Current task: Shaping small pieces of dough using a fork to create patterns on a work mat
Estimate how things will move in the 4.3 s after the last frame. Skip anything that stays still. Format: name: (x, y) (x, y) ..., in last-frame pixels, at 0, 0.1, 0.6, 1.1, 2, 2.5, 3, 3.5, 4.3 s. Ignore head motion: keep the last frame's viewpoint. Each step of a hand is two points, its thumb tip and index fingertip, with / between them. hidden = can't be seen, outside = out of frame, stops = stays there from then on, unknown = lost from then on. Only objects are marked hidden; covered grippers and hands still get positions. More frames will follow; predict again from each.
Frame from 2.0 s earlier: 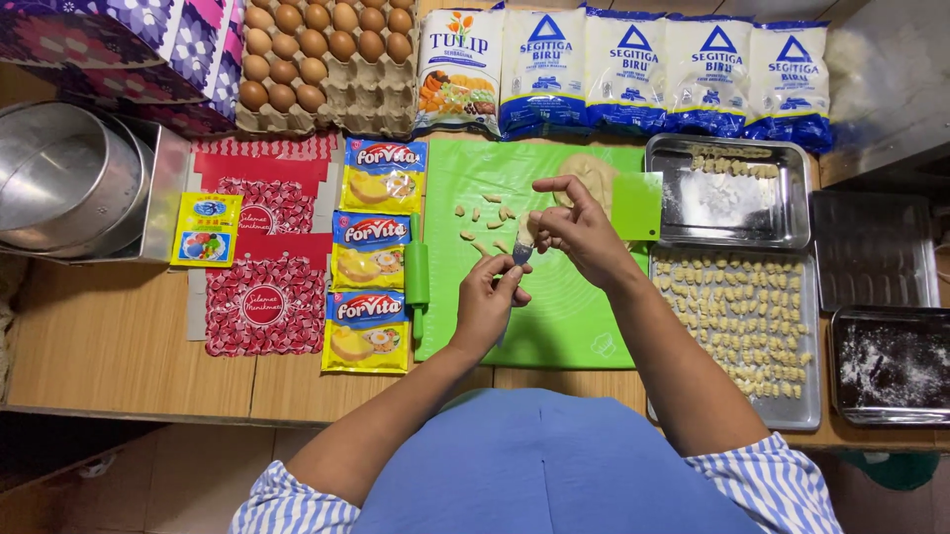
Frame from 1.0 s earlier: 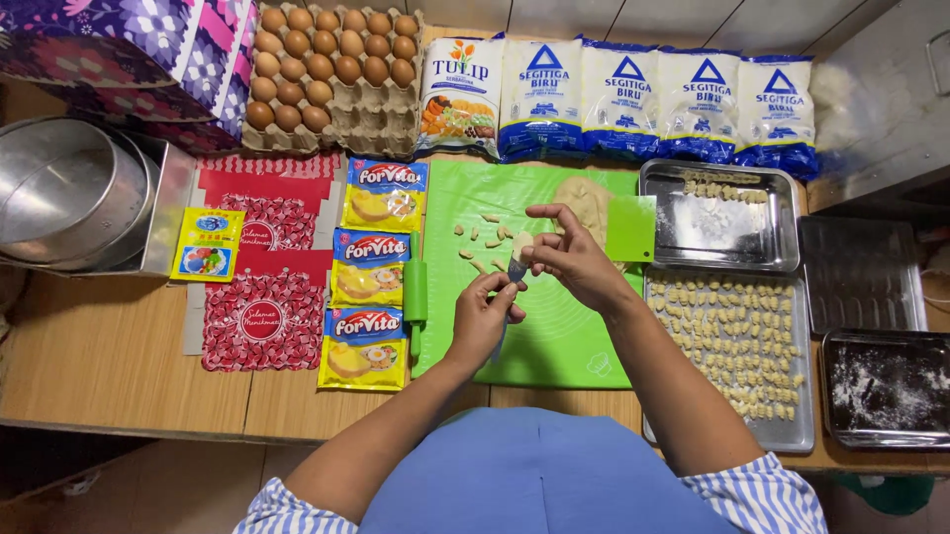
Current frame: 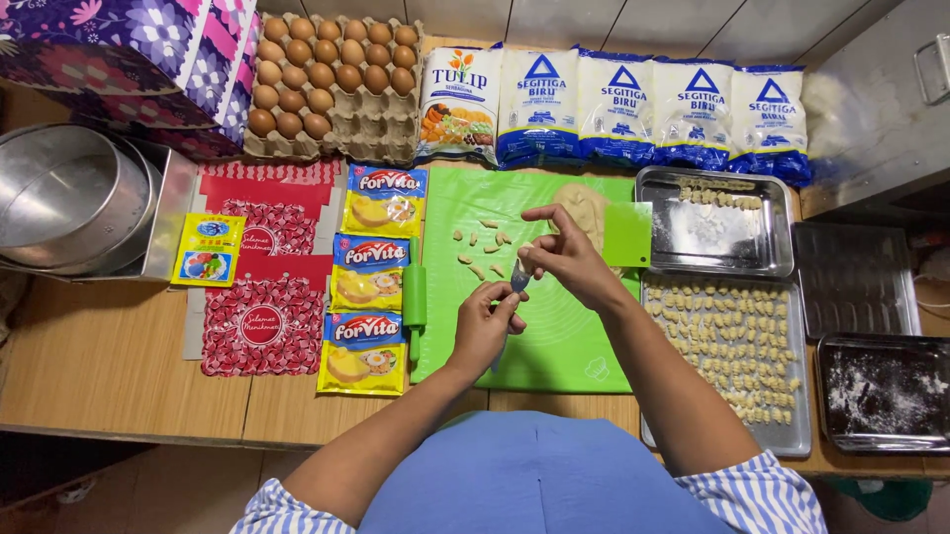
right hand: (521, 255)/(524, 216) (521, 254)/(523, 215) (533, 242)/(531, 215) (514, 262)/(520, 220) (540, 238)/(532, 209) (537, 240)/(537, 201) (530, 237)/(530, 203) (518, 255)/(519, 214) (509, 283)/(518, 211)

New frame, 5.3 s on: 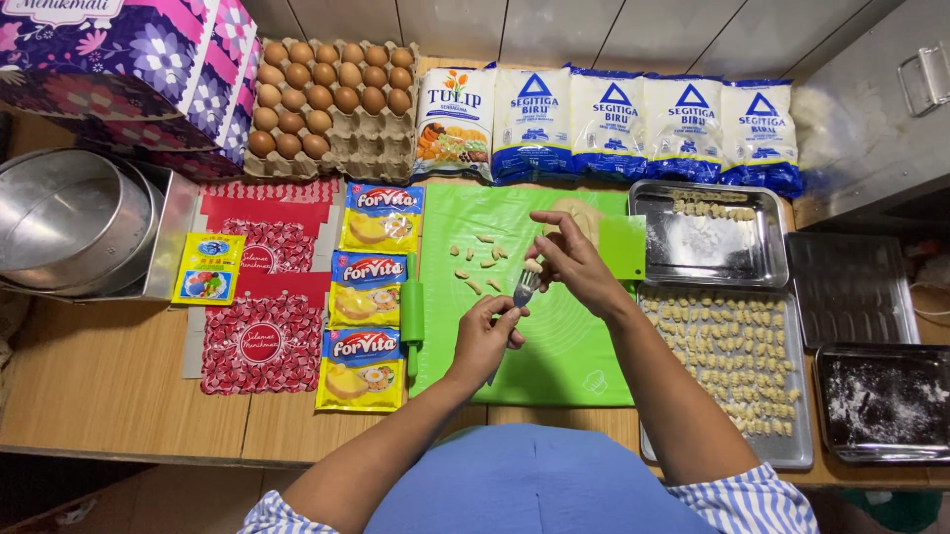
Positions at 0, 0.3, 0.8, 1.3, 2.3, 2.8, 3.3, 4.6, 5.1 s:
metal fork: (512, 319) (512, 319) (519, 315) (525, 311) (578, 281) (626, 247) (635, 235) (614, 252) (523, 282)
small dough piece: (533, 266) (534, 268) (544, 256) (553, 260) (623, 246) (676, 222) (663, 214) (670, 205) (670, 205)
left hand: (514, 308)/(525, 310) (515, 307)/(526, 310) (521, 305)/(532, 308) (529, 303)/(540, 305) (584, 273)/(593, 277) (638, 242)/(645, 248) (646, 231)/(653, 238) (618, 247)/(625, 252) (527, 277)/(533, 278)
right hand: (538, 242)/(532, 217) (528, 264)/(529, 221) (546, 243)/(542, 221) (545, 263)/(545, 226) (632, 247)/(630, 237) (683, 224)/(691, 219) (665, 219)/(670, 211) (654, 208)/(646, 205) (536, 240)/(534, 234)

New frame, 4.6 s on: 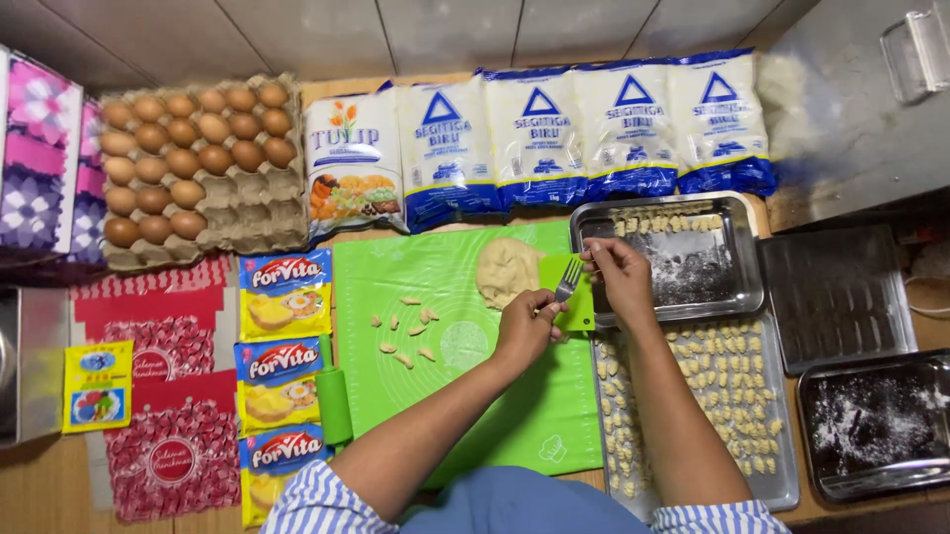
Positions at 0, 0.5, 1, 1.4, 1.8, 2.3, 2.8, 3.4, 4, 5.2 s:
metal fork: (552, 309) (453, 354) (374, 378) (356, 372) (375, 378) (396, 413) (397, 428) (400, 424) (399, 420) (402, 413)
small dough piece: (376, 320) (376, 320) (380, 317) (374, 313) (366, 342) (382, 385) (388, 396) (390, 393) (395, 381) (388, 387)
left hand: (556, 303)/(565, 306) (456, 349)/(465, 346) (372, 369)/(384, 367) (352, 365)/(365, 363) (374, 374)/(387, 372) (396, 411)/(408, 412) (397, 424)/(410, 425) (399, 417)/(414, 418) (400, 413)/(414, 412) (403, 403)/(417, 402)
right hand: (595, 246)/(587, 242) (461, 305)/(460, 295) (390, 323)/(384, 309) (371, 304)/(372, 294) (373, 340)/(369, 324) (393, 367)/(387, 340) (392, 384)/(393, 369) (404, 383)/(395, 362) (395, 386)/(393, 355) (390, 398)/(385, 359)

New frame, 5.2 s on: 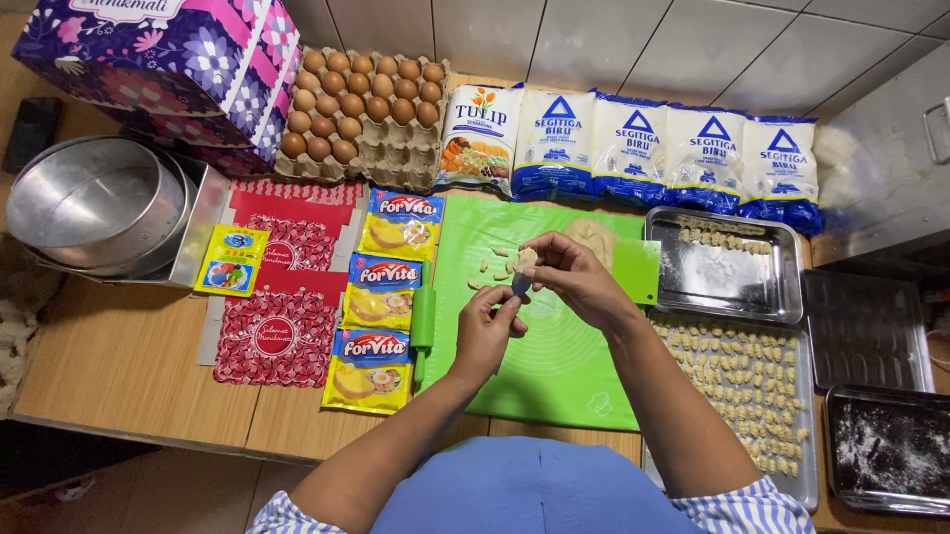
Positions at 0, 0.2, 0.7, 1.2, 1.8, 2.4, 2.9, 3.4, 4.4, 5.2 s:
small dough piece: (527, 260) (528, 261) (527, 268) (524, 278) stops
right hand: (520, 274)/(520, 248) (523, 278)/(523, 247) (534, 267)/(527, 255) (528, 272)/(524, 267) (518, 269)/(520, 271) (521, 267)/(521, 271) (512, 275)/(515, 267) (522, 283)/(516, 257) (512, 285)/(514, 272) (526, 258)/(518, 263)

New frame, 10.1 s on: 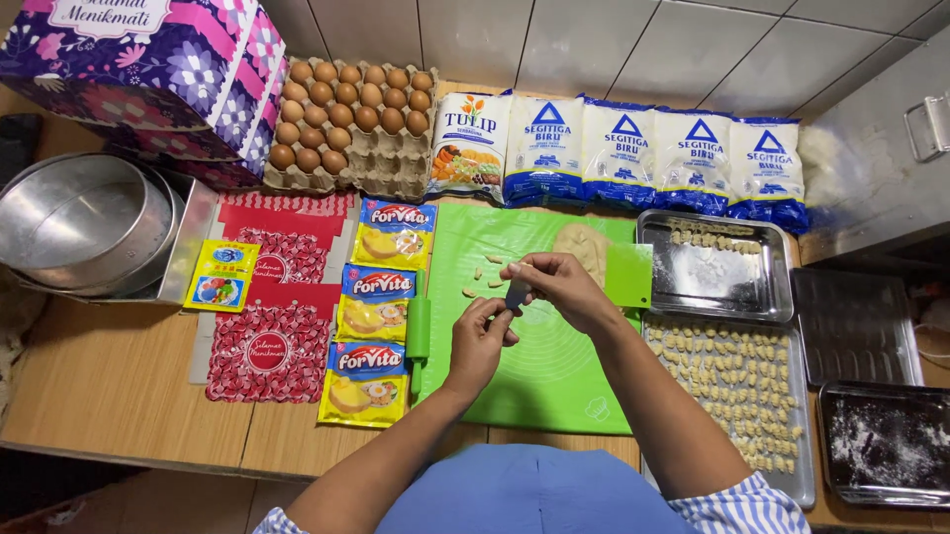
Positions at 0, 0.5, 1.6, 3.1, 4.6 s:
right hand: (507, 268)/(508, 277) (521, 256)/(518, 272) (509, 283)/(500, 279) (509, 294)/(510, 252) (532, 266)/(518, 253)

